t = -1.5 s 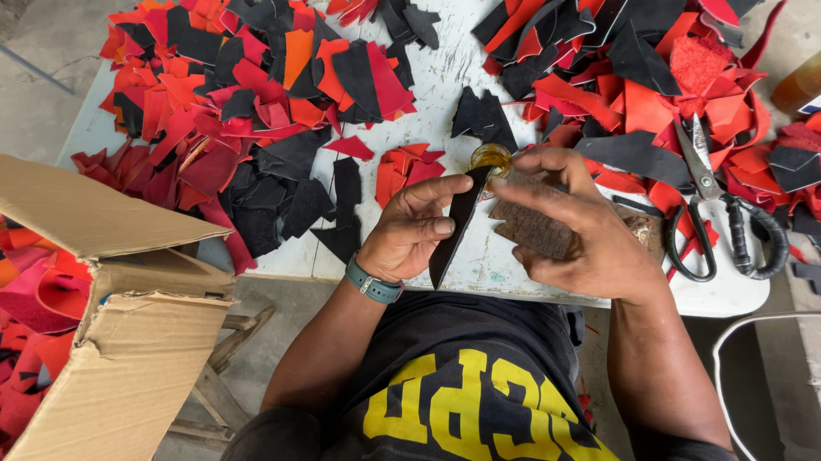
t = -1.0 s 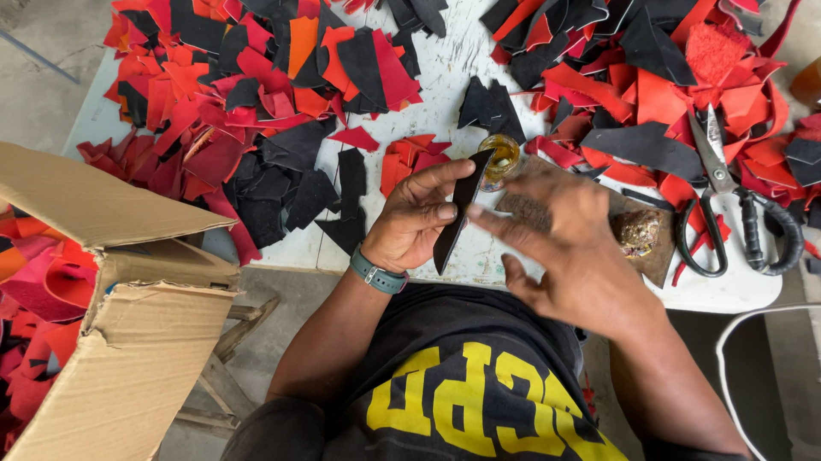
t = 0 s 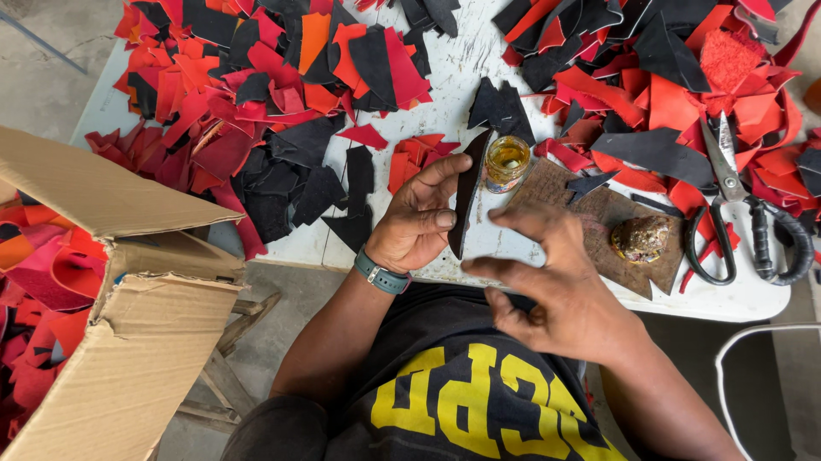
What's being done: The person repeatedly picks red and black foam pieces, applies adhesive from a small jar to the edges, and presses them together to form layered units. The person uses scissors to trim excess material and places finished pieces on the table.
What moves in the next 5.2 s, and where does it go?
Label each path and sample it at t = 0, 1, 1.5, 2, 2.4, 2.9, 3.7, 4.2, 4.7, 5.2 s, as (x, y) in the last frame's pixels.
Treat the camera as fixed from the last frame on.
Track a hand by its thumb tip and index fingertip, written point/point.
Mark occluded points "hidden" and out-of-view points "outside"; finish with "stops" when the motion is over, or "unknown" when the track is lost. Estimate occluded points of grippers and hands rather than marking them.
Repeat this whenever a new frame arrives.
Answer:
tapered black foam piece: (467, 192) (421, 187) (458, 187) (456, 186) (456, 184) (462, 205) (476, 77) (478, 97) stops
angular black foam scrap: (317, 193) (317, 193) (317, 193) (317, 193) (317, 193) (317, 193) (317, 193) (317, 193) (329, 189) (335, 189)
left hand: (450, 219)/(470, 160) (414, 209)/(419, 164) (450, 213)/(461, 162) (446, 207)/(455, 159) (446, 203)/(455, 152) (449, 227)/(465, 176) (464, 84)/(468, 75) (354, 65)/(357, 41) (336, 211)/(320, 178) (334, 191)/(324, 173)
right hand: (497, 295)/(470, 270) (544, 184)/(506, 170) (527, 282)/(492, 237) (503, 262)/(475, 234) (490, 278)/(450, 252) (523, 222)/(493, 182) (615, 221)/(626, 163) (572, 240)/(583, 195) (548, 242)/(559, 208) (548, 242)/(557, 213)

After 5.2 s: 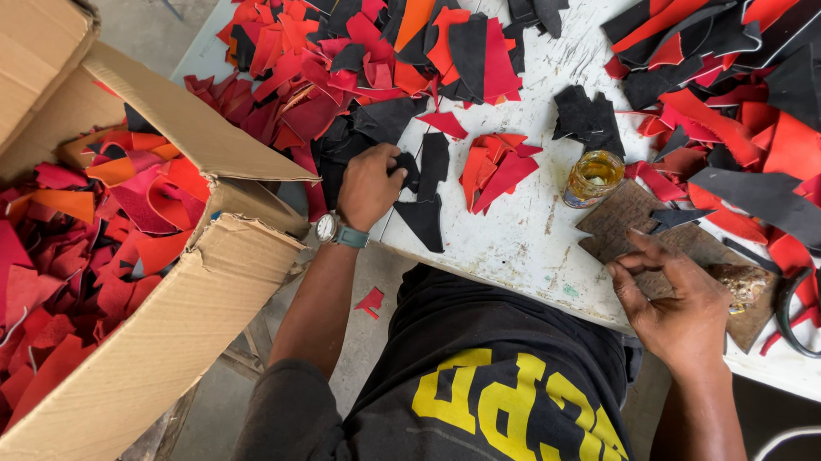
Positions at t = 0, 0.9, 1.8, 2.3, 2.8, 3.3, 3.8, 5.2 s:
long black foam strip: (434, 164) (437, 154) (501, 134) (523, 146) (625, 133) (729, 153) (726, 152) (672, 192)
large black-handled scissors: (795, 307) (795, 307) outside outside outside (675, 251) (661, 249) outside
left hand: (401, 172)/(395, 153) (437, 156)/(424, 143) (488, 149)/(497, 121) (504, 161)/(519, 130) (598, 152)/(621, 108) (680, 180)/(728, 119) (679, 176)/(732, 110) (635, 211)/(686, 142)
right hand: (615, 268)/(634, 241) (749, 266)/(799, 236) (796, 327)/outside outside (710, 327)/(763, 282) (607, 265)/(633, 242) (600, 257)/(615, 246) (802, 285)/outside

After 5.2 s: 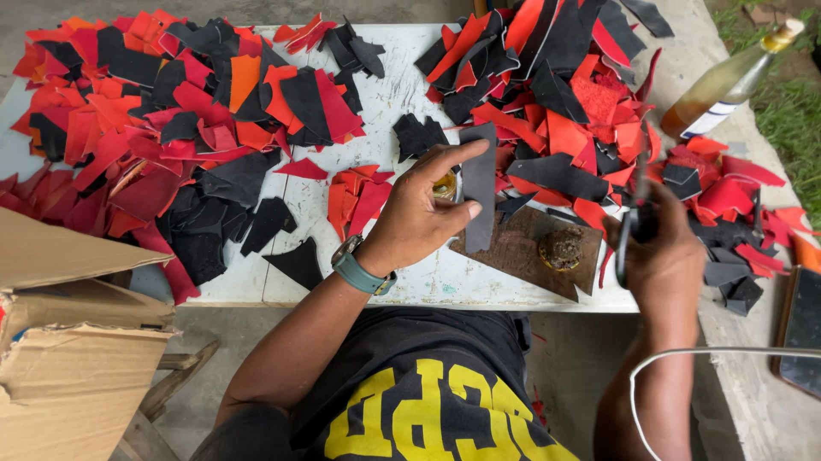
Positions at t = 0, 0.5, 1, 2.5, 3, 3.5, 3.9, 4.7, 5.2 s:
long black foam strip: (478, 186) (437, 172) (472, 134) (549, 153) (355, 186) (324, 229) (346, 226) (395, 238) (396, 239)
large black-handled scissors: (640, 199) (689, 217) (495, 237) (538, 239) (615, 206) (611, 200) stops
left hand: (472, 207)/(485, 145) (441, 195)/(440, 151) (478, 170)/(477, 107) (544, 187)/(562, 129) (360, 187)/(354, 160) (326, 229)/(317, 204) (347, 225)/(334, 189) (394, 229)/(406, 184) (396, 228)/(414, 182)
right hand: (607, 230)/(651, 193) (625, 235)/(678, 204) (470, 274)/(470, 248) (511, 250)/(509, 247) (612, 241)/(677, 173) (455, 226)/(434, 188) (469, 218)/(442, 196) (469, 268)/(442, 209) (449, 264)/(427, 219)

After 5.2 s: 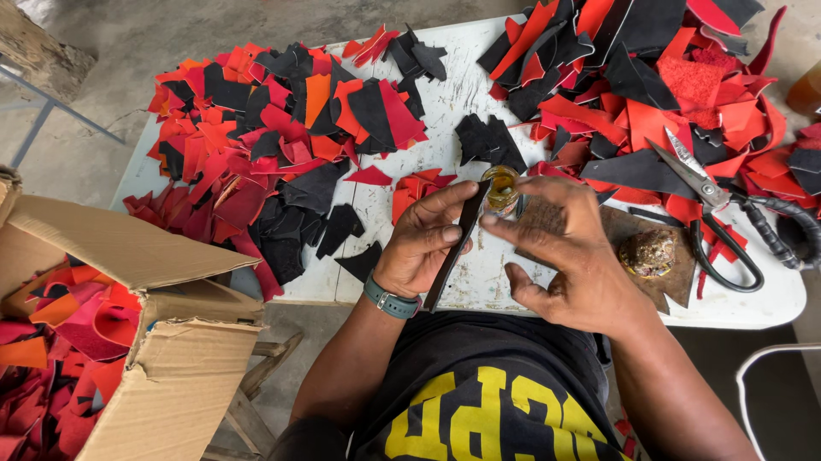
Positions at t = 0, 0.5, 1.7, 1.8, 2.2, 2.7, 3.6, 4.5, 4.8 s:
long black foam strip: (458, 243) (459, 243) (406, 240) (409, 237) (445, 225) (472, 214) (470, 208) (472, 217) (469, 229)
left hand: (457, 233)/(475, 186) (461, 235)/(476, 186) (402, 247)/(399, 214) (405, 253)/(402, 216) (438, 248)/(437, 208) (462, 243)/(473, 192) (459, 242)/(466, 187) (461, 249)/(473, 190) (457, 262)/(472, 202)
right hand: (513, 270)/(487, 224) (510, 256)/(490, 196) (538, 224)/(502, 199) (538, 220)/(512, 199) (541, 267)/(509, 219) (520, 298)/(485, 244) (499, 295)/(468, 255) (511, 264)/(486, 231) (512, 246)/(487, 210)

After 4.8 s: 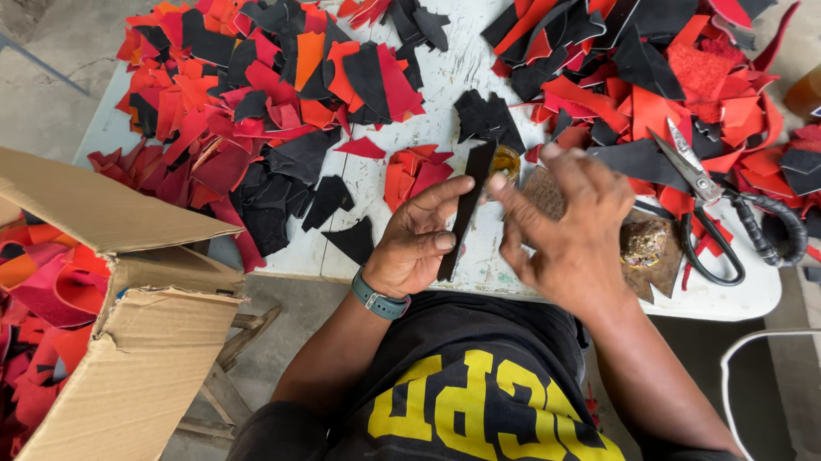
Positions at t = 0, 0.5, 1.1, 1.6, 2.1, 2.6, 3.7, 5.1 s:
long black foam strip: (466, 209) (466, 237) (456, 248) (464, 217) (415, 115) (451, 105) stops
small glass glue jar: (503, 166) (503, 166) (503, 166) (503, 166) (503, 166) (503, 166) (538, 246) (527, 199)
glue-encrusted yellow jar lid: (644, 242) (644, 242) (644, 242) (644, 242) (640, 239) (650, 237) (585, 220) (552, 164)
left hand: (452, 242)/(471, 181) (442, 271)/(479, 197) (432, 278)/(477, 199) (449, 247)/(481, 173) (415, 109)/(409, 95) (454, 167)/(460, 120) (525, 242)/(556, 238) (550, 216)/(517, 181)
right hand: (508, 228)/(488, 190) (525, 231)/(519, 170) (519, 234)/(515, 185) (486, 286)/(463, 253) (657, 228)/(671, 215) (634, 238)/(664, 214) (598, 248)/(605, 200) (576, 167)/(578, 146)

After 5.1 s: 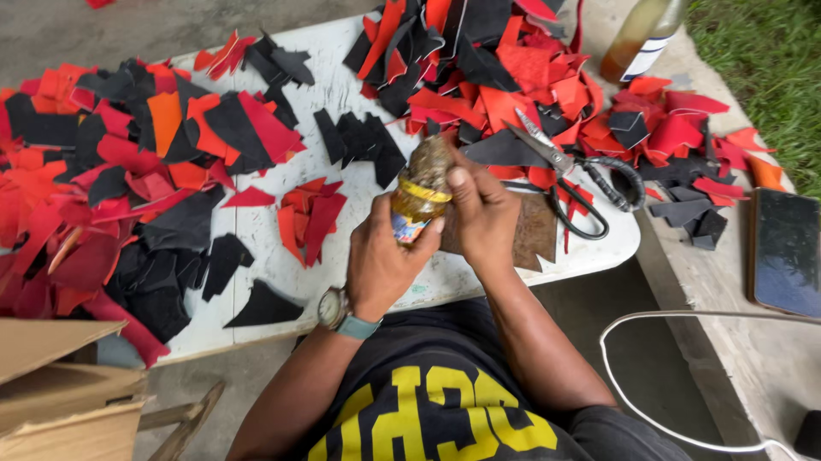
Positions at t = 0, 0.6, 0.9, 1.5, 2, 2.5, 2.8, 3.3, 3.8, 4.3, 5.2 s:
small glass glue jar: (414, 210) (430, 228) (490, 256) (544, 200) (554, 193) (538, 199) stops
glue-encrusted yellow jar lid: (428, 172) (449, 183) (522, 230) (582, 176) (562, 177) (532, 184) stops
brown notched board: (513, 224) (513, 224) (513, 224) (473, 223) (473, 242) (459, 239) (467, 241) (464, 243) (460, 244) (431, 248) (419, 251)
triangular black foam piece: (263, 307) (263, 307) (263, 307) (263, 307) (263, 307) (263, 307) (266, 301) (248, 253) (212, 262) (204, 267) (204, 267)
pointed red foam piece: (322, 220) (322, 220) (322, 220) (322, 220) (322, 220) (322, 220) (322, 220) (322, 220) (322, 220) (323, 212) (345, 214)
small black foam offcut: (463, 188) (463, 188) (463, 188) (463, 188) (454, 210) (452, 211) (463, 213) (452, 217) (448, 220) (444, 223) hidden
left hand: (440, 220)/(403, 195) (448, 245)/(431, 207) (510, 280)/(489, 230) (468, 296)/(473, 245) (452, 296)/(461, 260) (263, 301)/(228, 281) (277, 300)/(253, 289) (256, 274)/(243, 277) (216, 269)/(169, 259) (324, 227)/(310, 211) (349, 228)/(346, 222)
right hand: (451, 169)/(449, 149) (464, 227)/(473, 187) (503, 285)/(589, 185) (550, 193)/(608, 140) (545, 208)/(627, 143) (462, 257)/(470, 206) (448, 249)/(449, 208) (466, 231)/(456, 208) (452, 258)/(448, 226) (409, 283)/(391, 251) (419, 223)/(403, 192)

